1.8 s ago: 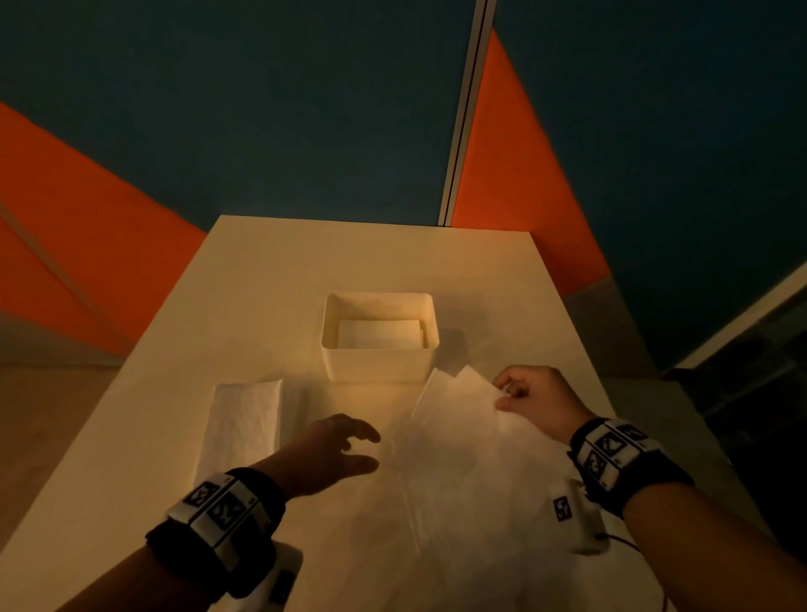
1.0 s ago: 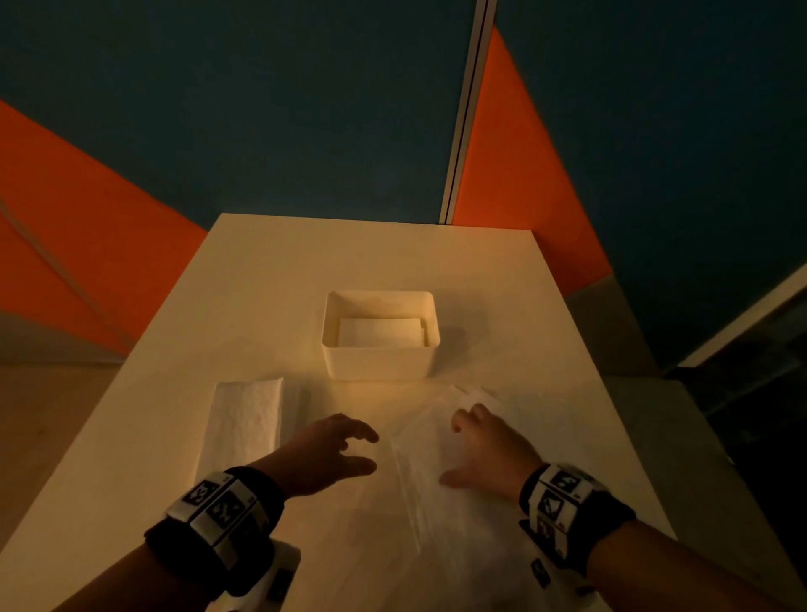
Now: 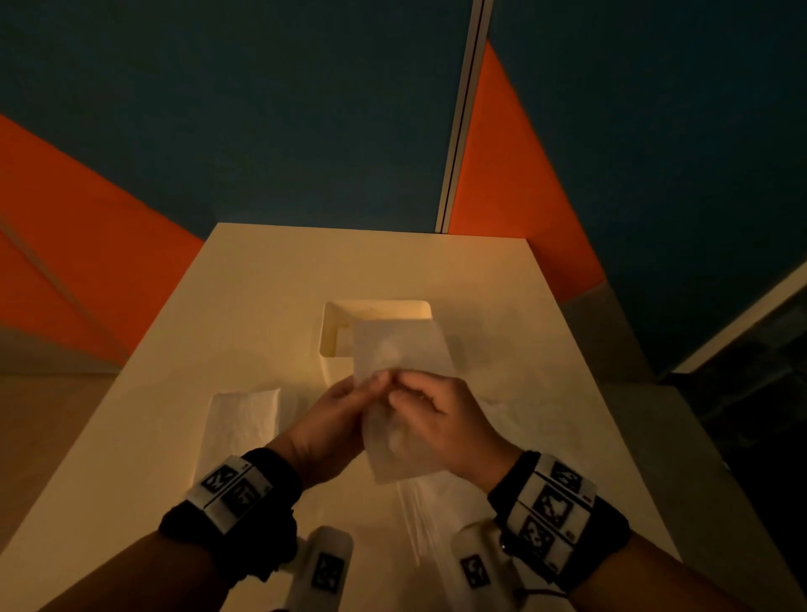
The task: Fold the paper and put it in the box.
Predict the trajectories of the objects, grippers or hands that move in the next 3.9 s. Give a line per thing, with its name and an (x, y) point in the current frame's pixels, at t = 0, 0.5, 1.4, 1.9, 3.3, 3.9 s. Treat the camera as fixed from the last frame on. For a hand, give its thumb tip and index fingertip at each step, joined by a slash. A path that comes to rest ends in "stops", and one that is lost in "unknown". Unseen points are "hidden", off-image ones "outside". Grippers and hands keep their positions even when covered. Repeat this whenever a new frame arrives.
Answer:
white paper sheet: (403, 397) (402, 388) (273, 420) (242, 450) (231, 419) (231, 419)
white paper sheet: hidden hidden hidden (457, 481) (397, 396) (409, 416)
left hand: (395, 377)/(412, 381) (385, 381)/(390, 371) (255, 421)/(264, 388) (231, 476)/(230, 446) (387, 398)/(395, 378) (368, 398)/(379, 389)
right hand: (384, 392)/(369, 389) (444, 384)/(431, 364) (456, 437)/(454, 429) (445, 514)/(458, 463) (428, 372)/(435, 360) (458, 377)/(446, 381)

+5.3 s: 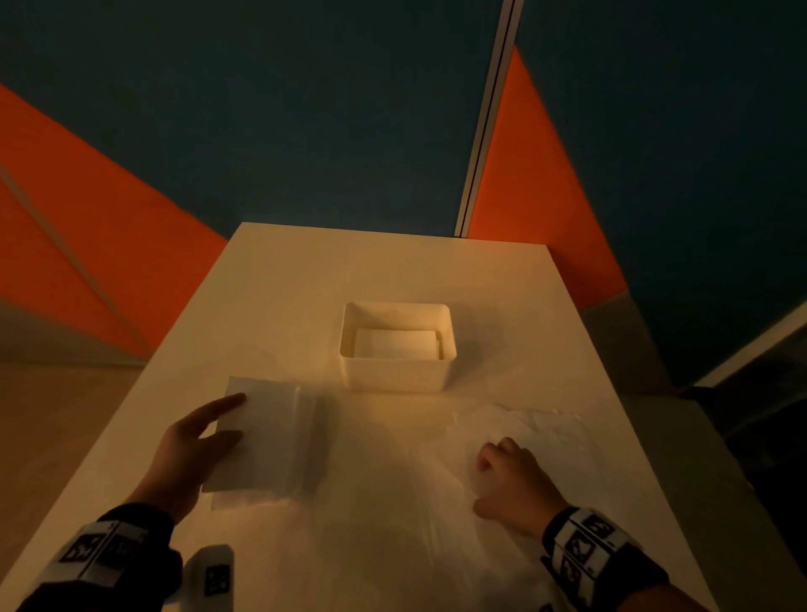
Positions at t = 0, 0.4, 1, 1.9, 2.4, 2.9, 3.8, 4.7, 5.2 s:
white paper sheet: (485, 480) (485, 480) (494, 479) (428, 400) (439, 400) (411, 489) (264, 440) (274, 430) (274, 430)
left hand: (238, 432)/(244, 399) (278, 532)/(258, 402) (273, 509)/(268, 380) (406, 370)/(413, 364) (387, 388)/(407, 379) (395, 463)/(424, 433) (246, 443)/(250, 411) (262, 451)/(255, 415) (265, 447)/(258, 411)
right hand: (475, 503)/(480, 471) (475, 499)/(480, 471) (492, 455)/(500, 463) (472, 370)/(481, 345) (497, 371)/(471, 366) (421, 444)/(417, 420) (495, 444)/(493, 442) (494, 459)/(507, 434) (511, 458)/(510, 433)

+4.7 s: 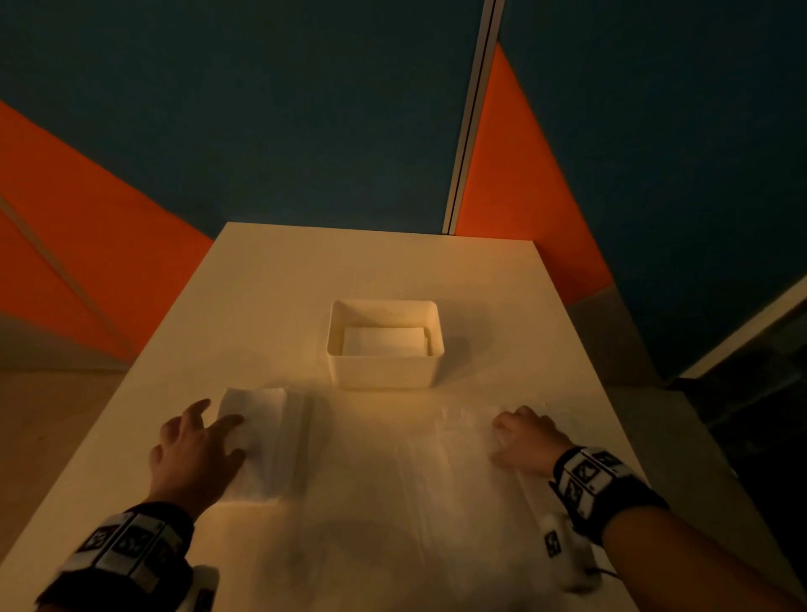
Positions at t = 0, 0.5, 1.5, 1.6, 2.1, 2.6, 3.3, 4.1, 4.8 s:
white paper sheet: (479, 492) (481, 487) (410, 406) (415, 406) (406, 407) (381, 472) (252, 440) (253, 433) (253, 433)
white paper sheet: hidden hidden hidden hidden hidden hidden (479, 491) (479, 491) (494, 467)
left hand: (249, 451)/(242, 415) (252, 447)/(245, 411) (379, 399)/(393, 358) (373, 396)/(385, 346) (384, 404)/(389, 386) (368, 455)/(395, 429) (232, 449)/(243, 421) (250, 455)/(247, 426) (293, 429)/(270, 392)
right hand: (482, 453)/(496, 429) (499, 452)/(498, 427) (454, 378)/(445, 365) (456, 380)/(444, 363) (467, 375)/(453, 388) (411, 429)/(406, 405) (509, 469)/(503, 438) (524, 476)/(513, 434) (491, 429)/(495, 418)

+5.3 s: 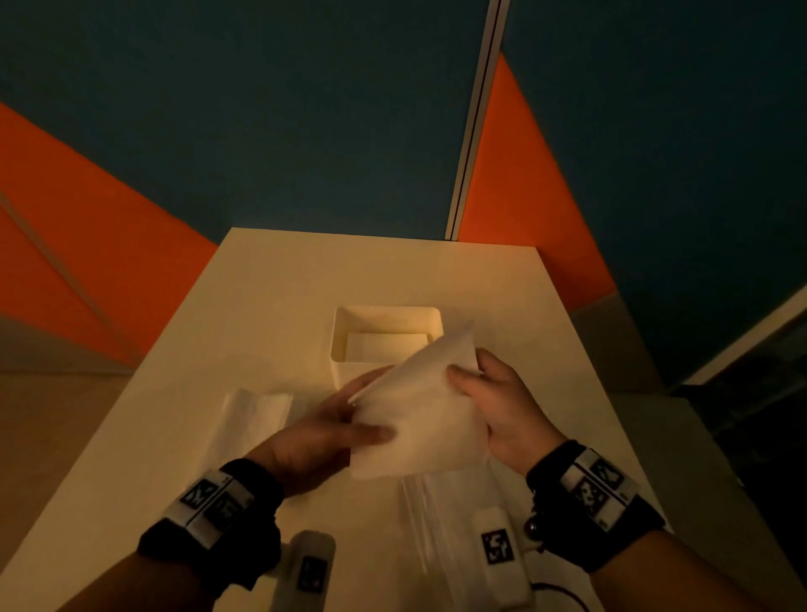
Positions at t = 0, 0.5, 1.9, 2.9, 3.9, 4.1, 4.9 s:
white paper sheet: (420, 414) (401, 410) (253, 447) (245, 411) (245, 411) (245, 411) hidden
white paper sheet: hidden hidden (475, 497) (472, 470) (426, 406) (409, 412) (254, 445)
left hand: (397, 444)/(404, 382) (347, 402)/(379, 378) (237, 463)/(242, 432) (272, 434)/(259, 402) (371, 398)/(397, 386) (366, 380)/(396, 387) (241, 441)/(252, 408)
right hand: (445, 369)/(438, 357) (465, 375)/(449, 392) (521, 454)/(510, 433) (473, 433)/(474, 431) (495, 354)/(462, 378) (448, 408)/(451, 395) (495, 437)/(492, 432)

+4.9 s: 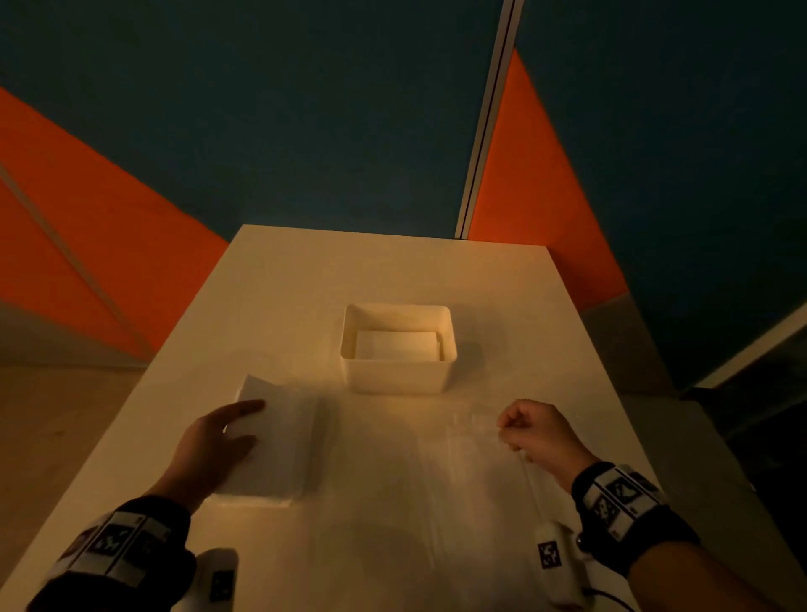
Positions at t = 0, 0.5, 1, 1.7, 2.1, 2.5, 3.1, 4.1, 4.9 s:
white paper sheet: (489, 498) (489, 498) (489, 498) (489, 498) (495, 495) (502, 476) (448, 383) (285, 421) (272, 454)
left hand: (251, 436)/(263, 403) (242, 461)/(249, 425) (259, 439)/(255, 412) (263, 436)/(249, 406) (264, 435)/(252, 409) (310, 417)/(293, 387) (411, 395)/(410, 358) (282, 427)/(286, 395) (260, 467)/(257, 439)
right hand: (505, 437)/(502, 432) (522, 479)/(507, 431) (514, 451)/(512, 432) (525, 445)/(504, 440) (529, 445)/(505, 444) (508, 430)/(518, 424) (480, 371)/(468, 354) (498, 417)/(495, 408) (511, 504)/(494, 452)

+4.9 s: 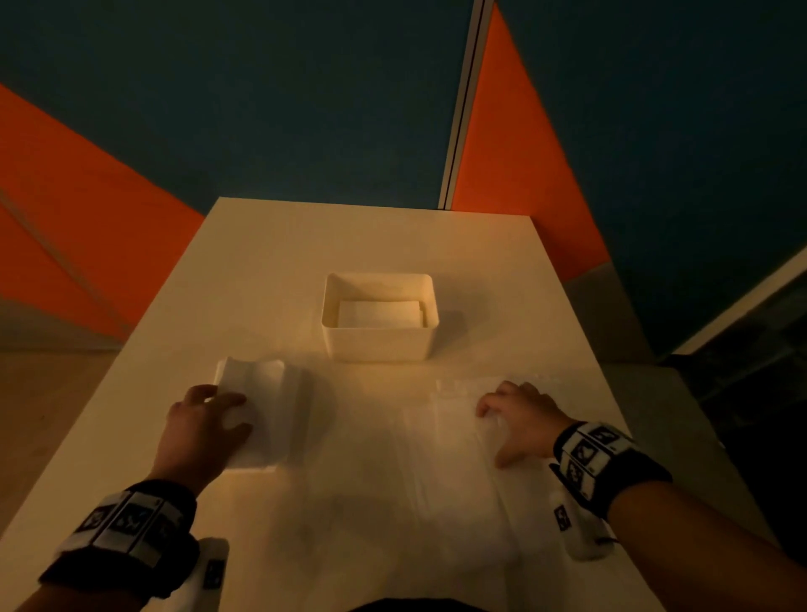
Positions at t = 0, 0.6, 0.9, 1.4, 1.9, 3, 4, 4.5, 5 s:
white paper sheet: (250, 414) (242, 392) (242, 392) (242, 392) (242, 392) hidden hidden hidden hidden
white paper sheet: (473, 461) (472, 464) (436, 392) (429, 376) (404, 443) (250, 411) (237, 382) stops
white paper sheet: hidden hidden hidden hidden hidden (469, 454) (453, 388) (420, 353) (398, 428)
left hand: (244, 435)/(240, 409) (266, 415)/(255, 385) (377, 406)/(378, 381) (373, 375)/(391, 357) (391, 407)/(407, 390) (231, 430)/(227, 403) (388, 404)/(389, 377) (357, 349)/(382, 342) (381, 409)/(400, 386)
right hand: (491, 461)/(475, 414) (475, 441)/(478, 445) (450, 357)/(441, 348) (454, 357)/(444, 349) (425, 428)/(404, 368) (504, 439)/(497, 403) (465, 353)/(451, 346) (476, 324)/(443, 325) (418, 397)/(410, 387)

